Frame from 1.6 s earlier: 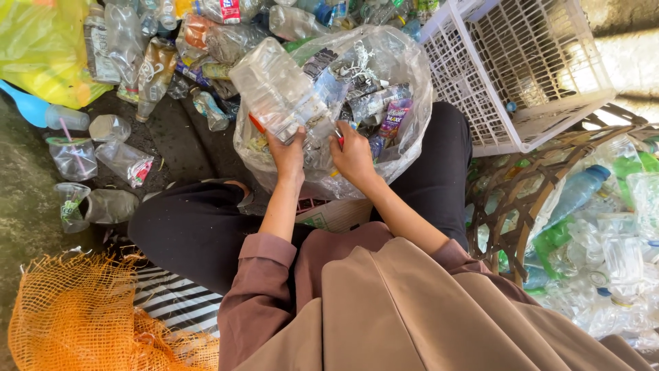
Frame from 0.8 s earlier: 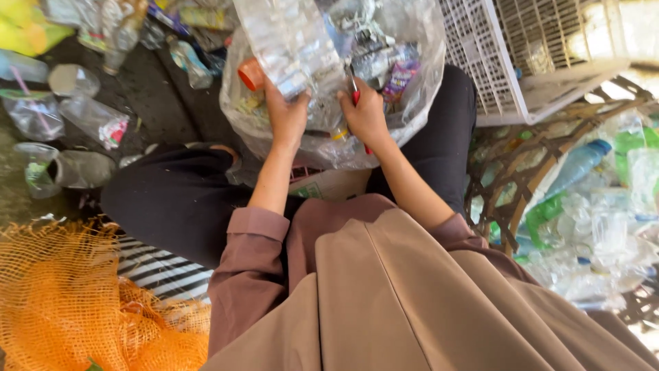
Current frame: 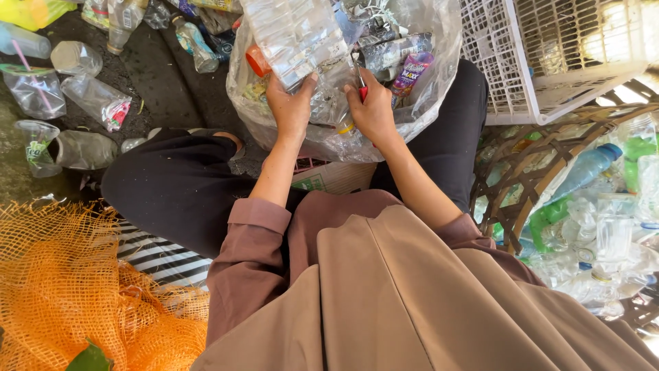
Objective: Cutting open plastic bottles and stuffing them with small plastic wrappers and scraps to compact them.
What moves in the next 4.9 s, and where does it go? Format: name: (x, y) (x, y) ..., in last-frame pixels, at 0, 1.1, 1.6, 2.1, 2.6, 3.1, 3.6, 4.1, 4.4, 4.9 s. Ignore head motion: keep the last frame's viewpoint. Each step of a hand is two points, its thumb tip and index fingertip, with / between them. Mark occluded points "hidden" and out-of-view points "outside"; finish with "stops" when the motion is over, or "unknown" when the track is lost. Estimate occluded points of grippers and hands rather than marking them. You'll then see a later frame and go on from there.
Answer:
clear plastic bottle with yellow neck ring: (303, 49) (280, 99) (272, 96) (364, 43) (318, 45) (318, 48) (307, 41) (341, 54) (317, 46) (301, 43)
red utility knife: (364, 95) (359, 102) (358, 105) (405, 93) (379, 103) (372, 125) (375, 111) (379, 96) (358, 107) hidden
left hand: (313, 78)/(300, 65) (333, 70)/(334, 72) (308, 57)/(319, 52) (304, 67)/(299, 69) (326, 77)/(329, 70) (319, 68)/(321, 65) (306, 72)/(321, 86) (261, 67)/(311, 51) (328, 83)/(332, 85) (301, 71)/(307, 69)
right hand: (350, 90)/(357, 72) (350, 108)/(345, 88) (347, 111)/(342, 91) (393, 68)/(393, 63) (360, 78)/(368, 57) (354, 87)/(349, 68) (329, 98)/(328, 67) (372, 43)/(374, 52) (346, 59)/(347, 76) (332, 91)/(336, 53)

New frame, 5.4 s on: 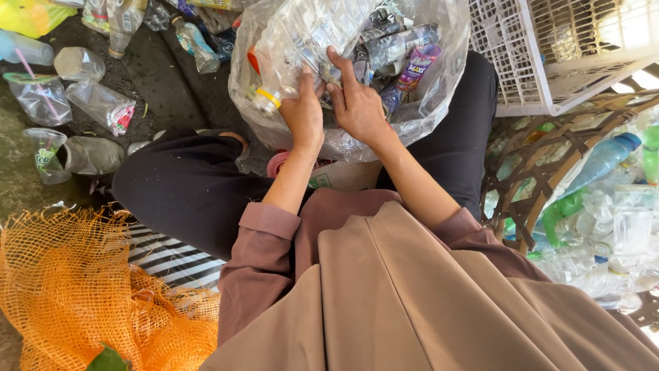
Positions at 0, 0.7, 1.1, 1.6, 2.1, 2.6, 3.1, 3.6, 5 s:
clear plastic bottle with yellow neck ring: (307, 43) (305, 39) (302, 39) (304, 33) (302, 34) (302, 39) (299, 38) (296, 42) (292, 46)
left hand: (307, 72)/(318, 76) (302, 71)/(305, 68) (297, 71)/(292, 70) (300, 68)/(295, 71) (301, 64)/(296, 67) (291, 70)/(281, 72) (295, 63)/(296, 63) (294, 67)/(297, 62) (287, 69)/(297, 73)
right hand: (332, 86)/(335, 50) (334, 89)/(328, 62) (335, 87)/(322, 63) (331, 93)/(313, 65) (333, 86)/(329, 60) (362, 69)/(351, 62) (335, 92)/(330, 51) (323, 87)/(318, 52) (323, 81)/(320, 47)

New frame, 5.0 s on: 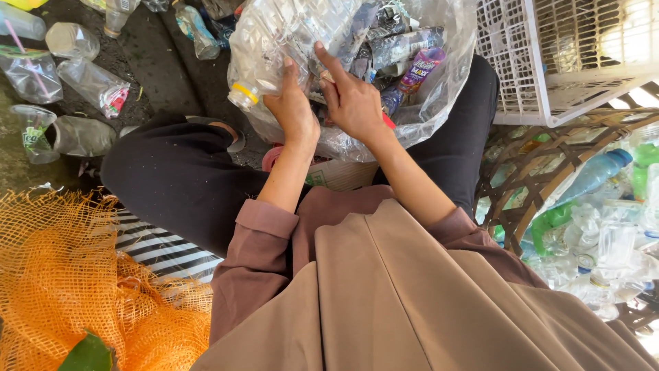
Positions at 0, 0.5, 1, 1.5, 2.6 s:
clear plastic bottle with yellow neck ring: (293, 41) (301, 39) stops
left hand: (287, 64)/(297, 69) (298, 65)/(280, 53) (302, 66)/(301, 63) (307, 71)/(317, 76) (298, 64)/(284, 54)

